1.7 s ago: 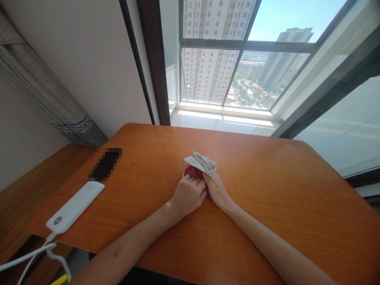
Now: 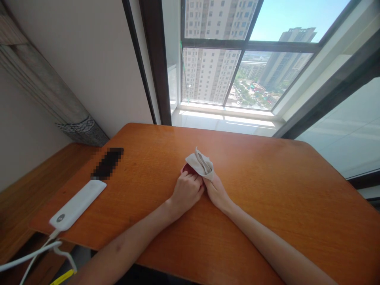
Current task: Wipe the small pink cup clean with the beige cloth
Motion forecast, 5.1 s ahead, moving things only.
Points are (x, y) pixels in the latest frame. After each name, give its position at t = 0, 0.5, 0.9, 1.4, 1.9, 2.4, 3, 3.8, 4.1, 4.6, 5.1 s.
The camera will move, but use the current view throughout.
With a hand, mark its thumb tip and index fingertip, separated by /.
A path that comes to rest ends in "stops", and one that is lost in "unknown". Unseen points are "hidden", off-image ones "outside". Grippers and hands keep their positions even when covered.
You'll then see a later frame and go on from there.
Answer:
small pink faceted cup: (191, 172) (194, 172) (197, 176) (198, 178) (198, 176) (198, 175) (188, 171) (190, 179) (190, 180) (189, 183) (203, 178)
beige cloth: (201, 164) (203, 162) (204, 161) (207, 160) (207, 161) (209, 162) (206, 175) (206, 188) (206, 189) (195, 203) (219, 176)
left hand: (203, 184)/(201, 185) (202, 184)/(198, 186) (197, 190)/(190, 188) (194, 189)/(194, 188) (202, 190)/(203, 186) (206, 189)/(195, 163) (188, 169)/(186, 157) (196, 192)/(190, 161) (194, 190)/(191, 162) (186, 167)/(201, 178) (207, 210)/(199, 167)
right hand: (203, 172)/(197, 160) (204, 171)/(197, 159) (205, 169)/(199, 156) (207, 168)/(201, 157) (208, 168)/(201, 159) (208, 169)/(206, 156) (209, 172)/(201, 164) (204, 177)/(195, 186) (206, 174)/(195, 182) (197, 211)/(189, 207) (209, 168)/(208, 171)

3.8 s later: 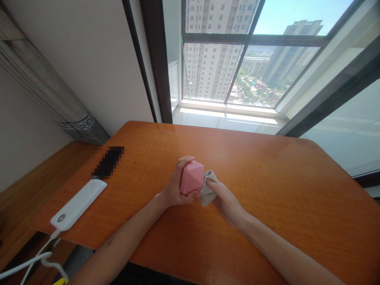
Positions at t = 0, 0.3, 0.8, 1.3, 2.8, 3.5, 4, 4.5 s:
small pink faceted cup: (192, 178) (192, 179) (191, 183) (205, 177) (191, 185) (201, 187) (194, 187) (206, 179)
beige cloth: (208, 188) (209, 189) (198, 203) (222, 175) (198, 201) (217, 184) (198, 204) (224, 180)
left hand: (198, 192)/(192, 160) (196, 190)/(193, 161) (188, 166)/(203, 178) (210, 210)/(202, 166) (187, 166)/(200, 170) (204, 199)/(202, 172) (190, 170)/(206, 176) (205, 203)/(196, 160)
right hand: (207, 177)/(198, 186) (209, 174)/(197, 182) (199, 212)/(191, 207) (212, 167)/(210, 171) (195, 210)/(195, 210) (207, 171)/(202, 174) (194, 211)/(195, 211) (212, 168)/(217, 173)

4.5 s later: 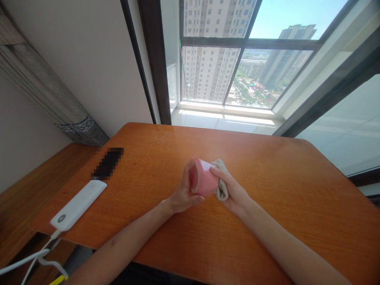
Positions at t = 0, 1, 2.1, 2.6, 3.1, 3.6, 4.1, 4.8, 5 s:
small pink faceted cup: (204, 178) (195, 182) (192, 187) (203, 185) (198, 182) (193, 184) (203, 185) (194, 187) (201, 180)
beige cloth: (221, 179) (206, 189) (197, 203) (218, 184) (216, 181) (199, 198) (218, 184) (201, 198) (218, 175)
left hand: (203, 202)/(194, 160) (185, 166)/(205, 170) (191, 170)/(204, 176) (208, 209)/(202, 168) (201, 190)/(198, 167) (190, 167)/(205, 172) (209, 205)/(202, 169) (190, 165)/(208, 175) (188, 172)/(197, 160)
right hand: (210, 168)/(214, 173) (193, 197)/(200, 199) (189, 211)/(193, 211) (205, 172)/(203, 174) (202, 178)/(204, 185) (190, 204)/(194, 207) (207, 169)/(203, 173) (190, 204)/(196, 206) (199, 181)/(206, 184)

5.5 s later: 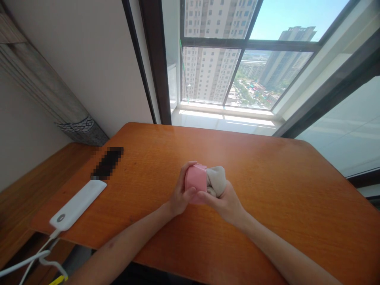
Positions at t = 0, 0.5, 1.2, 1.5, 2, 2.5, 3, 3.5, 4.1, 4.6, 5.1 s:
small pink faceted cup: (196, 183) (194, 185) (201, 193) (193, 185) (194, 184) (205, 192) (193, 191) (205, 181) (194, 186) (200, 183) (203, 190)
beige cloth: (216, 180) (201, 197) (216, 192) (212, 190) (209, 191) (220, 189) (200, 205) (221, 180) (206, 192) (215, 176) (217, 189)
left hand: (195, 188)/(196, 164) (188, 164)/(207, 172) (203, 213)/(208, 188) (190, 187)/(197, 168) (187, 164)/(204, 166) (203, 217)/(209, 193) (190, 169)/(206, 180) (206, 208)/(196, 163) (189, 179)/(198, 170) (188, 178)/(194, 157) (206, 210)/(207, 180)
right hand: (195, 191)/(203, 193) (193, 202)/(196, 206) (207, 172)/(201, 175) (190, 205)/(200, 201) (192, 200)/(199, 201) (207, 173)/(202, 174) (184, 218)/(193, 214) (206, 173)/(206, 175) (187, 209)/(198, 204) (196, 185)/(200, 186) (206, 172)/(200, 174)

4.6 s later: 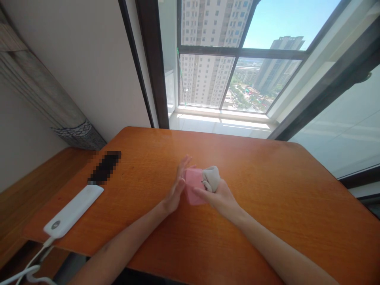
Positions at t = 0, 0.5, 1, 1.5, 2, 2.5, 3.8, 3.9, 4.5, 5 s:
small pink faceted cup: (197, 186) (199, 193) (192, 191) (202, 194) (191, 192) (200, 187) (203, 192) (201, 191) (193, 187) (201, 190)
beige cloth: (211, 179) (213, 192) (196, 203) (217, 191) (201, 200) (216, 182) (217, 192) (215, 189) (207, 191) (215, 189)
left hand: (185, 181)/(191, 161) (203, 214)/(203, 183) (189, 173)/(203, 178) (206, 218)/(208, 188) (186, 178)/(198, 177) (194, 198)/(190, 164) (209, 213)/(204, 178) (207, 208)/(199, 175) (186, 170)/(203, 174) (206, 206)/(198, 172)
right hand: (192, 189)/(197, 189) (202, 176)/(196, 178) (186, 212)/(191, 212) (203, 175)/(199, 178) (182, 220)/(192, 214) (200, 180)/(200, 181) (206, 171)/(201, 175) (204, 174)/(201, 182) (191, 200)/(198, 201) (204, 176)/(203, 186)

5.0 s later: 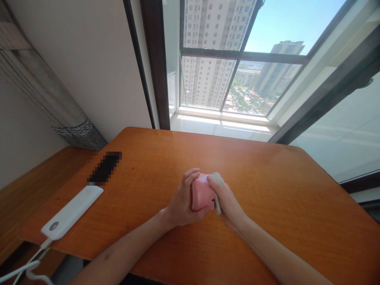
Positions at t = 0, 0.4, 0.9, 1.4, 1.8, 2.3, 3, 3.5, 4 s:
small pink faceted cup: (202, 192) (195, 194) (203, 194) (193, 196) (203, 192) (194, 189) (204, 194) (194, 197) (203, 194)
beige cloth: (217, 192) (201, 204) (217, 192) (199, 210) (218, 188) (210, 194) (220, 191) (202, 212) (219, 190)
left hand: (208, 209)/(200, 174) (191, 174)/(208, 188) (210, 215)/(205, 178) (192, 175)/(208, 184) (208, 219)/(201, 173) (194, 185)/(200, 172) (210, 223)/(201, 177) (191, 179)/(207, 184) (210, 223)/(204, 177)
right hand: (206, 178)/(205, 188) (190, 214)/(195, 213) (207, 176)/(201, 179) (188, 215)/(193, 215) (205, 178)/(201, 179) (190, 213)/(200, 208) (205, 177)/(201, 180) (187, 227)/(196, 219) (205, 178)/(202, 180)

